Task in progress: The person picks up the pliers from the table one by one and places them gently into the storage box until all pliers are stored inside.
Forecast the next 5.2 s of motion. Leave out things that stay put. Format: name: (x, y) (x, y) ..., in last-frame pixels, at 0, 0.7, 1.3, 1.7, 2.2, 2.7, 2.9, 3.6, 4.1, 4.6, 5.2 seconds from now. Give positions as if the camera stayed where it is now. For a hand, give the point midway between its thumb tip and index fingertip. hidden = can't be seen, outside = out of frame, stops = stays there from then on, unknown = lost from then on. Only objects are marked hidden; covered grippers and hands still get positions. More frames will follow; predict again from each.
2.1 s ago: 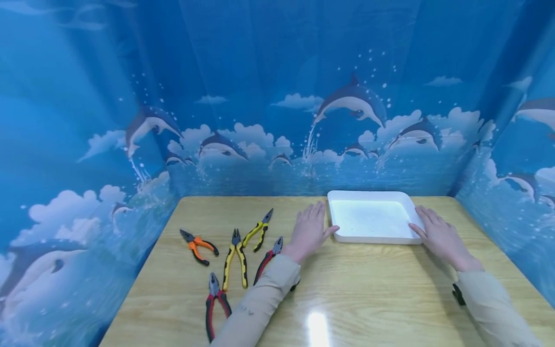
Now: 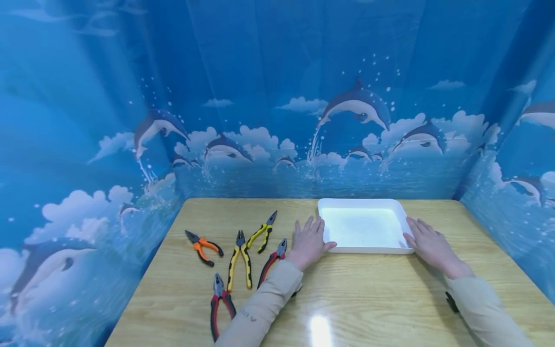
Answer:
white plastic tray: (364, 226) (357, 230) (353, 233) (350, 236) (350, 236) (348, 239) (347, 239) (342, 244) (336, 247) (332, 248) (327, 250)
left hand: (329, 232) (321, 237) (316, 242) (314, 245) unknown
right hand: (407, 227) (399, 231) (394, 234) (393, 237) (389, 236) (387, 239) (386, 241) (381, 247) (374, 249) (370, 251) (365, 254)

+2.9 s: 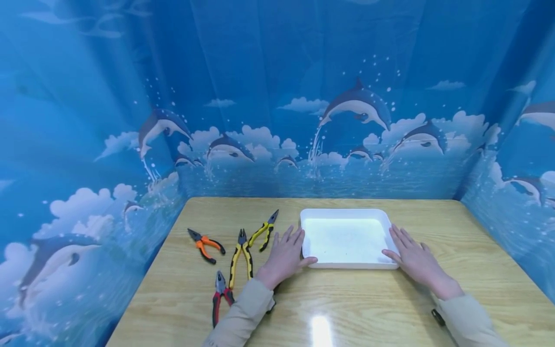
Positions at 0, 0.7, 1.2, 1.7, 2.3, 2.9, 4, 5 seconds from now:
white plastic tray: (348, 238) (342, 243) (336, 245) (332, 247) (328, 249) stops
left hand: (309, 245) (303, 251) (295, 253) (291, 255) (285, 257) unknown
right hand: (387, 240) (381, 245) (374, 248) (371, 250) (366, 253) stops

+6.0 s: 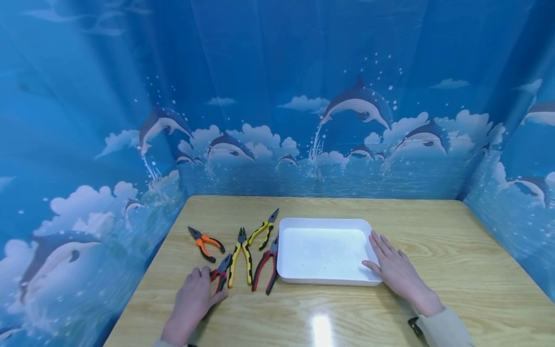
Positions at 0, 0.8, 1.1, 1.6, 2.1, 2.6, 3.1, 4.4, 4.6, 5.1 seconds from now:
red and black combination pliers: (219, 275) (215, 265) (226, 253) (245, 246) (266, 241) (297, 243) (316, 257) (315, 267) stops
left hand: (217, 286) (211, 279) (220, 266) (239, 255) (260, 244) (291, 249) (312, 259) (310, 268) (310, 268) (314, 249)

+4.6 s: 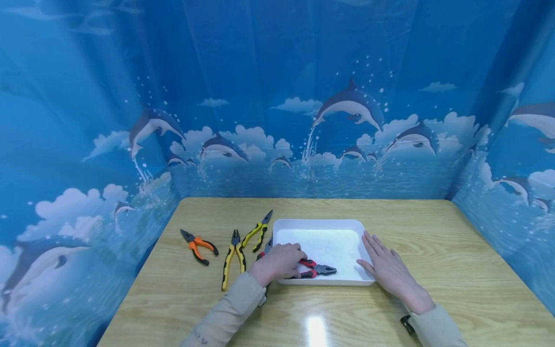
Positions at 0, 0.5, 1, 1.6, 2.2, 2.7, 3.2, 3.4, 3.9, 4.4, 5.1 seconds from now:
orange and black needle-nose pliers: (198, 243) (198, 243) (198, 243) (198, 243) (198, 243) (200, 243) (201, 239) (201, 239) (201, 239) (200, 240) (205, 228)
left hand: (304, 269) (308, 250) (297, 247) (246, 227) (208, 239) (203, 241) (203, 246) (201, 250) (199, 247) (196, 250) (204, 237)

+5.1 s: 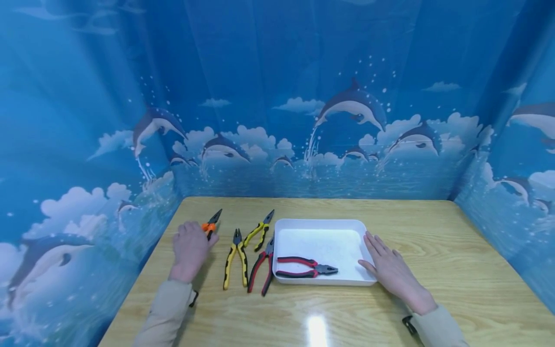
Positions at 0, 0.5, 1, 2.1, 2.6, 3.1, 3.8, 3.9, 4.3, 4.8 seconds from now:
orange and black needle-nose pliers: (207, 227) (219, 226) (239, 227) (302, 241) (307, 249) stops
left hand: (206, 237) (217, 236) (237, 235) (297, 243) (304, 251) (299, 246) (301, 240) (301, 236) (295, 232) (272, 234)

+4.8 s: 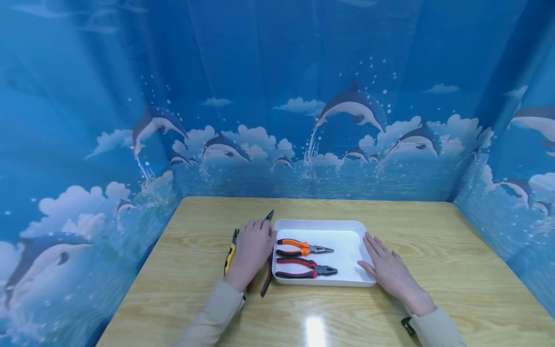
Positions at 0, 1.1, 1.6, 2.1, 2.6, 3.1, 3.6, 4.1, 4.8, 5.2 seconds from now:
large yellow and black pliers: (232, 253) (237, 250) (235, 246) (232, 244) (232, 242) (227, 240) (235, 235) (251, 231) (290, 233) (302, 237)
left hand: (271, 234) (240, 257) (233, 256) (229, 253) (230, 252) (226, 247) (233, 241) (250, 234) (289, 235) (300, 240)

